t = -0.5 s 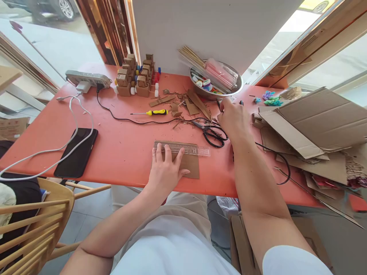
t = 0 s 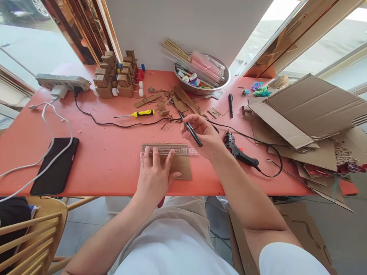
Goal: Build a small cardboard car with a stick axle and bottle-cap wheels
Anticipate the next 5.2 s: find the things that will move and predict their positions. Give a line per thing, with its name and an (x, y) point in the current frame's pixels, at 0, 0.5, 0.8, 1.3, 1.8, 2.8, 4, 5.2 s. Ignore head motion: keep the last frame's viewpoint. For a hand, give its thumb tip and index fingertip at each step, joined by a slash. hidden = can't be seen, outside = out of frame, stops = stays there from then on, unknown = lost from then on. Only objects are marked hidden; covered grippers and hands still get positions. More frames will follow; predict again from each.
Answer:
square brown cardboard piece: (169, 163) (169, 163) (169, 163) (169, 163) (169, 163) (169, 163) (162, 163) (164, 173)
clear plastic ruler: (170, 150) (170, 151) (170, 151) (169, 151) (169, 151) (170, 149) (162, 172) (147, 155)
black marker pen: (191, 130) (200, 130) (196, 131) (196, 130) (197, 130) (206, 139) (193, 153) (193, 168)
left hand: (173, 169)/(171, 150) (173, 170)/(169, 150) (174, 169)/(169, 151) (175, 170)/(169, 151) (175, 170)/(170, 151) (166, 166)/(168, 152) (136, 175)/(146, 169) (135, 169)/(138, 160)
right hand: (178, 130)/(186, 126) (173, 126)/(182, 142) (170, 126)/(183, 142) (172, 126)/(183, 142) (174, 125)/(185, 141) (185, 125)/(187, 139) (183, 158)/(186, 150) (185, 162)/(187, 164)

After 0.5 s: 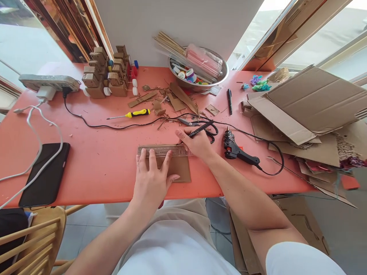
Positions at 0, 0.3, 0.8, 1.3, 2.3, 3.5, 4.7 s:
square brown cardboard piece: (166, 164) (166, 164) (166, 164) (166, 164) (166, 164) (160, 165) (162, 176)
clear plastic ruler: (167, 152) (167, 152) (167, 152) (167, 152) (167, 150) (161, 173) (143, 157)
black marker pen: (197, 131) (193, 132) (193, 132) (194, 132) (204, 142) (191, 155) (192, 170)
left hand: (171, 171)/(167, 151) (173, 170)/(167, 152) (173, 171)/(167, 152) (174, 171)/(168, 151) (164, 168)/(166, 153) (134, 179)/(144, 172) (131, 172)/(134, 163)
right hand: (168, 127)/(179, 143) (165, 127)/(181, 143) (168, 127)/(181, 143) (169, 126)/(183, 142) (181, 125)/(184, 140) (181, 158)/(184, 151) (183, 162)/(185, 165)

